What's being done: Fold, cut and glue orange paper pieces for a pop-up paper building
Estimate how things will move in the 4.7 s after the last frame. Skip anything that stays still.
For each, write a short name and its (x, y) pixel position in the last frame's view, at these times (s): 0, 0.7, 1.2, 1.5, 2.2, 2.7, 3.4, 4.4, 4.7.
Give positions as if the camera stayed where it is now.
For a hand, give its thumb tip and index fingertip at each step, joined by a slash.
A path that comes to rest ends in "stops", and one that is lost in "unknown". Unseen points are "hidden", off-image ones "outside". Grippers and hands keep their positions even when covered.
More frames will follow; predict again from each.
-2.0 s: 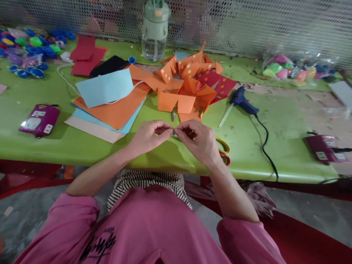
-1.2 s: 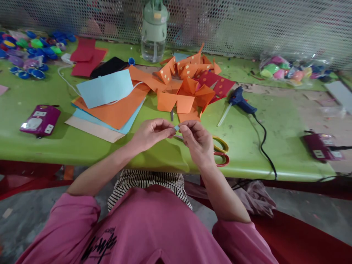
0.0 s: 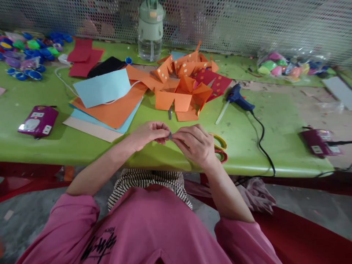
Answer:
tiny light blue paper piece: (171, 136) (173, 131) (173, 132) (173, 131) (174, 132) (175, 132) (175, 132) (166, 118) (164, 119)
red and yellow scissors: (217, 147) (217, 147) (217, 147) (217, 147) (217, 147) (217, 147) (217, 147) (209, 147) (190, 155)
left hand: (171, 133)/(168, 134) (173, 133)/(171, 132) (174, 136)/(171, 135) (173, 132)/(171, 132) (173, 132)/(171, 134) (171, 134)/(172, 133) (176, 133)/(171, 133) (165, 120)/(162, 120) (162, 119)/(160, 119)
right hand: (172, 137)/(170, 137) (175, 132)/(176, 134) (175, 132)/(177, 134) (175, 132)/(176, 132) (174, 133)/(177, 135) (178, 135)/(178, 136) (178, 134)/(178, 135) (201, 155)/(203, 147) (199, 164)/(183, 165)

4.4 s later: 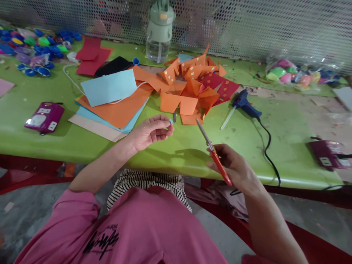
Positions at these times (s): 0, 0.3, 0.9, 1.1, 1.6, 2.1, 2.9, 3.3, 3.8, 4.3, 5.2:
red and yellow scissors: (213, 153) (194, 160) (190, 158) (190, 158) (190, 157) (191, 157) (191, 161) (192, 161) (195, 161) (196, 164) (195, 161)
left hand: (169, 123)/(167, 123) (167, 122)/(165, 122) (167, 120)/(163, 123) (167, 120)/(163, 123) (167, 120)/(163, 123) (168, 121)/(163, 124) (168, 125)/(159, 126) (169, 126)/(173, 124) (171, 129)/(176, 125) (172, 126)/(177, 124) (171, 128)/(174, 125)
right hand: (205, 161)/(207, 152) (204, 170)/(186, 169) (203, 169)/(184, 169) (202, 169)/(184, 169) (202, 169)/(185, 170) (204, 169)/(185, 169) (206, 171)/(182, 170) (208, 169)/(186, 173) (213, 169)/(187, 172) (215, 172)/(186, 173) (214, 168)/(186, 173)

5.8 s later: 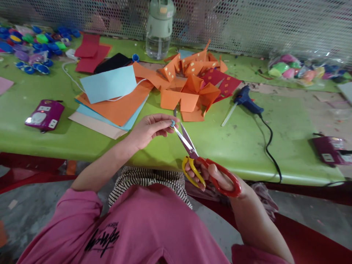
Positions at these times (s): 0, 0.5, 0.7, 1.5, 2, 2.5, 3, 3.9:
tiny light blue paper piece: (173, 123) (174, 125) (175, 126) (174, 129) (177, 131) (178, 129) (181, 136) (180, 138)
red and yellow scissors: (196, 158) (196, 157) (195, 157) (197, 163) (198, 164) (210, 153) (194, 134) (190, 133)
left hand: (173, 122)/(177, 121) (173, 121)/(178, 121) (175, 121)/(177, 124) (180, 134)/(178, 133) (180, 133)/(178, 135) (181, 130)/(180, 132) (179, 138)/(179, 141) (174, 140)/(176, 139)
right hand: (213, 166)/(188, 170) (216, 164)/(187, 170) (214, 164)/(187, 171) (209, 174)/(188, 172) (208, 173)/(189, 172) (202, 170)/(203, 159) (182, 139)/(191, 130) (179, 141)/(187, 133)

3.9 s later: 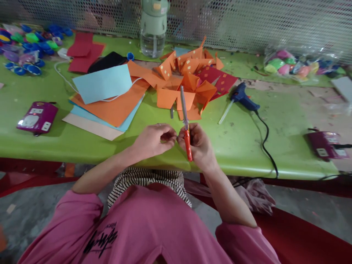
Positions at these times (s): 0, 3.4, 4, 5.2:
tiny light blue paper piece: (177, 137) (171, 123) (168, 122) (166, 120)
red and yellow scissors: (187, 132) hidden (198, 158) (193, 160)
left hand: (171, 139)/(173, 138) (170, 124)/(166, 123) (169, 122)/(166, 122) (167, 120)/(163, 121)

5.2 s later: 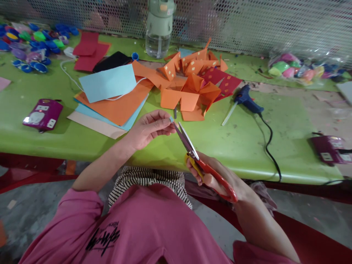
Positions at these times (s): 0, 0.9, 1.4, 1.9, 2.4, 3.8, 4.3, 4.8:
tiny light blue paper piece: (172, 120) (174, 128) (173, 123) (174, 125) (175, 125) hidden (158, 102) (158, 102)
red and yellow scissors: (197, 161) (198, 162) (201, 155) (198, 152) (200, 150) (216, 138) stops
small gray strip: (175, 114) (175, 114) (175, 114) (175, 114) (175, 114) (177, 109) stops
left hand: (173, 120)/(168, 121) (177, 130)/(172, 129) (174, 122)/(170, 123) (174, 127)/(171, 125) (173, 125)/(170, 125) (153, 99)/(156, 99) (150, 89)/(151, 91) (145, 104)/(152, 102)
right hand: (207, 178)/(195, 171) (208, 182)/(198, 173) (188, 165)/(200, 151) (185, 159)/(198, 148) (187, 155)/(199, 147) (177, 114)/(175, 115) stops

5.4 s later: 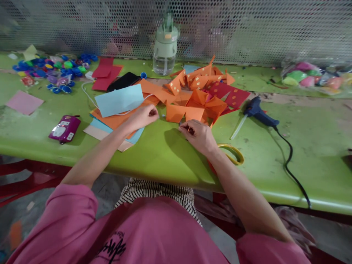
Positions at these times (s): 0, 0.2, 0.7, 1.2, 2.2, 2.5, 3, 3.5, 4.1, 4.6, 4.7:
light blue paper rectangle: (119, 100) (119, 100) (119, 100) (120, 99) (127, 107) (131, 116) (134, 117) stops
left hand: (157, 118)/(157, 117) (164, 122)/(162, 118) (166, 127)/(167, 121) (135, 92)/(134, 90) (123, 99)/(125, 97) (145, 106)/(149, 103) (164, 127)/(165, 128) (174, 127)/(172, 126) (174, 130)/(172, 129) (177, 127)/(174, 129) (177, 127)/(173, 129)
right hand: (180, 128)/(179, 130) (177, 128)/(177, 129) (169, 130)/(171, 130) (177, 127)/(175, 127) (170, 123)/(168, 123) (169, 126)/(168, 125) (176, 131)/(176, 131) (174, 127)/(175, 131) (173, 127)/(177, 130) (176, 128)/(175, 128) (176, 128)/(174, 127)

